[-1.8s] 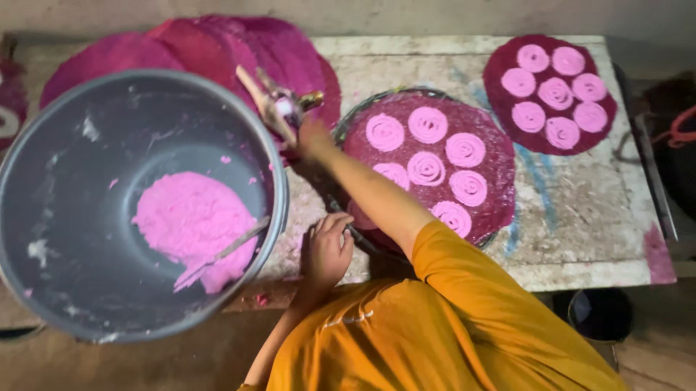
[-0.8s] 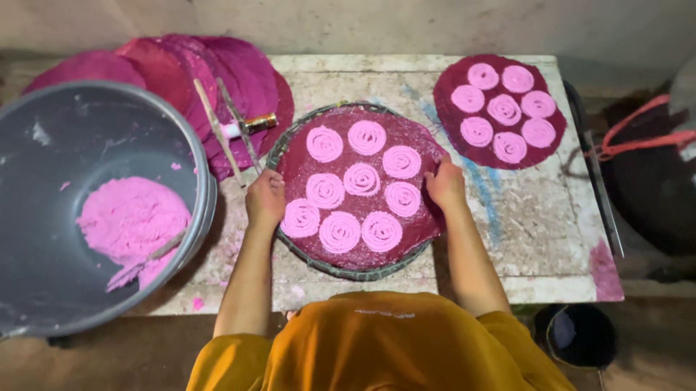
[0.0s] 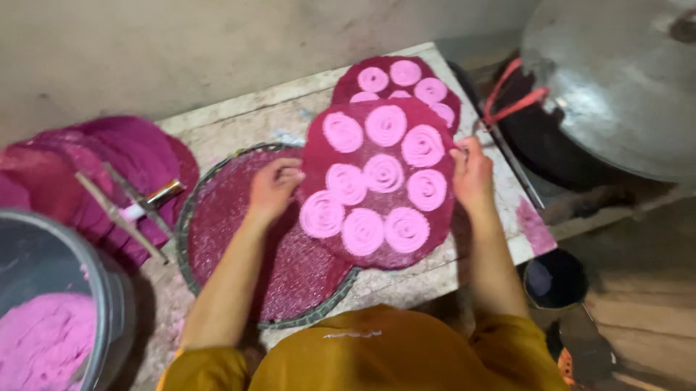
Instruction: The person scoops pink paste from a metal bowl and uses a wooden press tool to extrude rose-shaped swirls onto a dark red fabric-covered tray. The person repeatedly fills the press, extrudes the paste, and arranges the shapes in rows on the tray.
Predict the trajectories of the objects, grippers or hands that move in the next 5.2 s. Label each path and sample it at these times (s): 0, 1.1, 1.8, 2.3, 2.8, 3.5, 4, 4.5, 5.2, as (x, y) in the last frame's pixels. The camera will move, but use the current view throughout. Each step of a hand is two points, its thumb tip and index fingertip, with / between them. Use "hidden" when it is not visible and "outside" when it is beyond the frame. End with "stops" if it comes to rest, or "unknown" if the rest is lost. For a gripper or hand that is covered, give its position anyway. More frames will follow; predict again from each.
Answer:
wooden lever press: (133, 212) (138, 207) (198, 170) (256, 254) (240, 256) (245, 250) (242, 252) (233, 254) (250, 200)
dark red mat with nine pink swirls: (378, 182) (412, 164) stops
left hand: (300, 179)/(299, 168) (164, 348)/(155, 335) (129, 307)/(100, 286) (76, 268)/(98, 271) (48, 280)/(78, 281) (42, 281)/(74, 279) (35, 284)/(69, 280) (24, 284)/(60, 280) (176, 245)/(186, 227)
right hand: (455, 149)/(460, 146) (128, 258)/(118, 210) (178, 208)/(170, 211) (243, 256)/(272, 281) (213, 269)/(244, 277) (211, 264)/(246, 275) (214, 266)/(252, 282) (202, 271)/(237, 286) (227, 224)/(243, 230)

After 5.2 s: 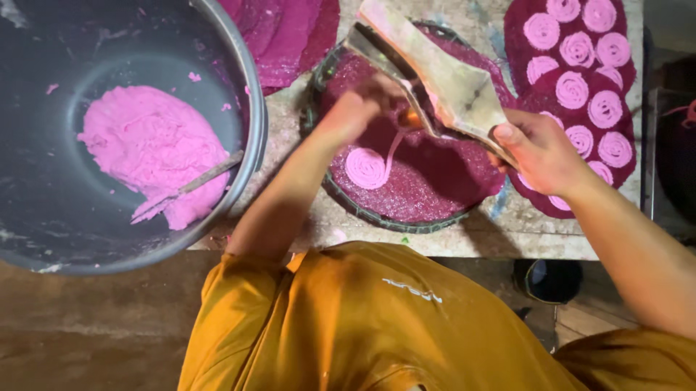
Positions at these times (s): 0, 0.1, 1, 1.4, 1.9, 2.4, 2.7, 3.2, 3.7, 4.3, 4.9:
wooden lever press: (444, 92) (445, 89) (515, 150) (523, 150) (351, 230) (274, 385) (146, 345) outside outside outside outside
left hand: (387, 106)/(406, 91) (396, 127)/(405, 103) (351, 175)/(351, 166) (345, 188)/(352, 160) (418, 240)/(432, 208) (257, 357)/(277, 316) (88, 353)/(118, 324) (18, 219)/(3, 208) outside (8, 209)/outside (15, 225)/outside
right hand: (500, 124)/(483, 135) (497, 123)/(482, 137) (533, 204)/(490, 190) (537, 207)/(493, 193) (437, 250)/(447, 183) (336, 387)/(348, 350) (246, 339)/(235, 306) (80, 191)/(12, 122) (122, 180)/(116, 161) (65, 169)/(37, 144) (112, 181)/(86, 154)

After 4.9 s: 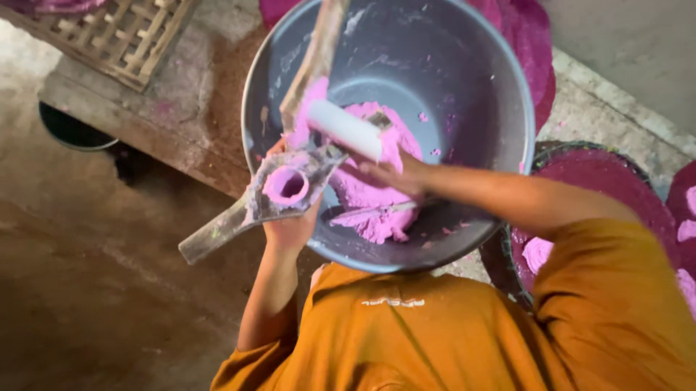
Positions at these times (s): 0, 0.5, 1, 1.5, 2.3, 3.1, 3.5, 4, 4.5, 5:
wooden lever press: (299, 157) (298, 152) (292, 157) (296, 164) (291, 149) (320, 164) (345, 175) (343, 173) (353, 168) (356, 162)
wooden spatula: (386, 210) (378, 205) (380, 177) (409, 221) (405, 200) (425, 198) (402, 206) (399, 200) (409, 198) (405, 186)
left hand: (325, 174)/(304, 147) (329, 170)/(296, 137) (324, 169)/(295, 142) (328, 173)/(297, 145) (322, 166)/(292, 133) (343, 189)/(337, 155) (366, 195)/(367, 158) (364, 188)/(354, 143) (366, 182)/(369, 141) (370, 193)/(377, 131)
right hand: (365, 169)/(348, 139) (402, 209)/(390, 193) (396, 183)/(393, 179) (441, 248)/(422, 229) (427, 215)/(407, 202) (516, 234)/(489, 209) (444, 238)/(427, 213) (422, 225)/(417, 207) (412, 212)/(408, 188) (417, 203)/(415, 181)

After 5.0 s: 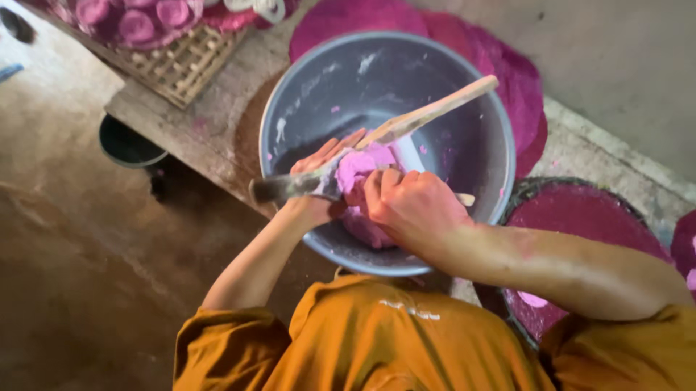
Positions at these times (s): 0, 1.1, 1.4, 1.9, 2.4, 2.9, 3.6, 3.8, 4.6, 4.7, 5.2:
wooden lever press: (348, 165) (307, 107) (269, 86) (553, 280) (646, 354) (695, 303) (667, 285) (513, 229) (361, 172) (363, 178) (605, 275)
wooden spatula: (391, 190) (370, 174) (397, 210) (379, 229) stops
dark red mesh liner: (590, 272) (590, 272) (590, 272) (590, 272) (590, 272) (590, 272) (609, 261) (599, 255) stops
left hand: (360, 194)/(365, 139) (326, 120)/(309, 92) (299, 124)/(290, 102) (481, 272)/(484, 250) (600, 351)/(611, 336) (619, 281)/(652, 238) (543, 274)/(538, 230) (547, 288)/(505, 194) (330, 115)/(321, 122) (330, 121)/(332, 124) (520, 231)/(594, 182)
right hand: (397, 199)/(395, 179) (386, 186)/(376, 168) (418, 222)/(391, 208) (665, 295)/(677, 217) outside outside/(668, 322) outside/(617, 296) (571, 322)/(549, 252) (391, 208)/(385, 221) (395, 214)/(383, 220) (667, 334)/(584, 303)

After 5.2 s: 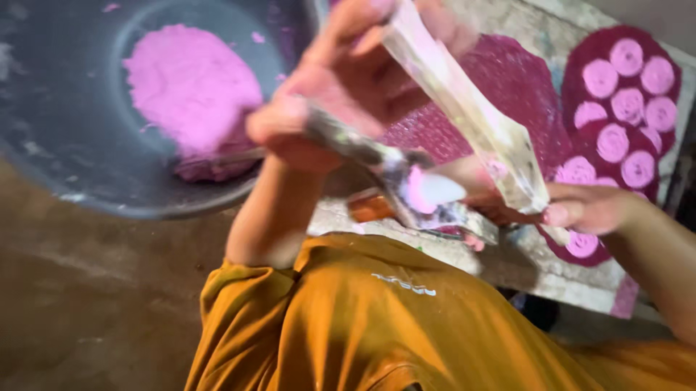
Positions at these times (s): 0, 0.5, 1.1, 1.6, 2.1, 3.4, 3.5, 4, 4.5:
wooden lever press: (457, 163) (499, 166) (495, 162) (500, 159) (502, 156) (511, 163) (512, 165) (538, 186) (575, 234)
left hand: (277, 119)/(372, 22) (427, 83)/(454, 80) (430, 67)/(450, 75) (433, 61)/(457, 69) (439, 50)/(462, 61) (431, 65)/(501, 51) (445, 62)/(501, 66) (491, 70)/(536, 92) (473, 151)/(490, 141)
right hand: (541, 217)/(476, 196) (547, 202)/(513, 222) (541, 204)/(507, 229) (549, 202)/(511, 226) (549, 200)/(510, 223) (565, 204)/(508, 219) (563, 208)/(508, 228) (590, 241)/(533, 250) (628, 293)/(568, 262)

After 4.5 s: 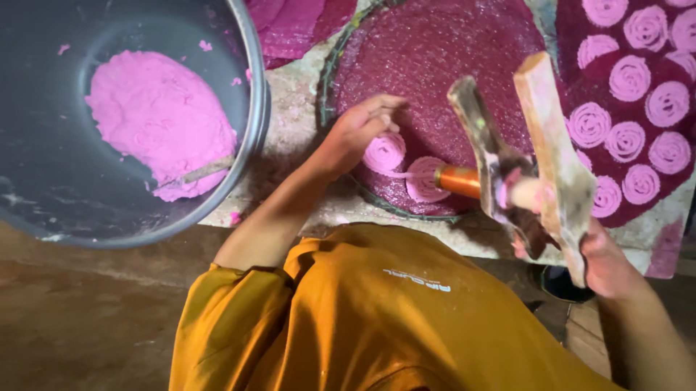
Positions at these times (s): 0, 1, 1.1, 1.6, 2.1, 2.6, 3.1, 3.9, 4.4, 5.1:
wooden lever press: (533, 179) (568, 165) (569, 166) (565, 162) (565, 138) (519, 133) (416, 115) (409, 101) (405, 91) (385, 105)
round dark-rimmed tray: (437, 106) (437, 106) (437, 106) (437, 106) (437, 106) (436, 118) (425, 124) stops
dark red mesh liner: (448, 103) (448, 103) (448, 103) (448, 103) (448, 103) (442, 111) (431, 114) stops
left hand: (389, 119)/(409, 101) (421, 139)/(427, 109) (415, 140)/(425, 113) (387, 110)/(396, 102) (308, 119)/(311, 70) (349, 135)/(319, 101) (304, 40)/(339, 56) (287, 28)/(324, 42) (282, 14)/(321, 25) (269, 22)/(305, 34)
right hand: (591, 239)/(535, 209) (585, 227)/(521, 186) (586, 228)/(520, 187) (580, 228)/(525, 187) (581, 205)/(523, 166) (548, 192)/(498, 168) (474, 141)/(465, 175) (460, 126)/(461, 151) (461, 115)/(461, 148) (441, 125)/(444, 152)

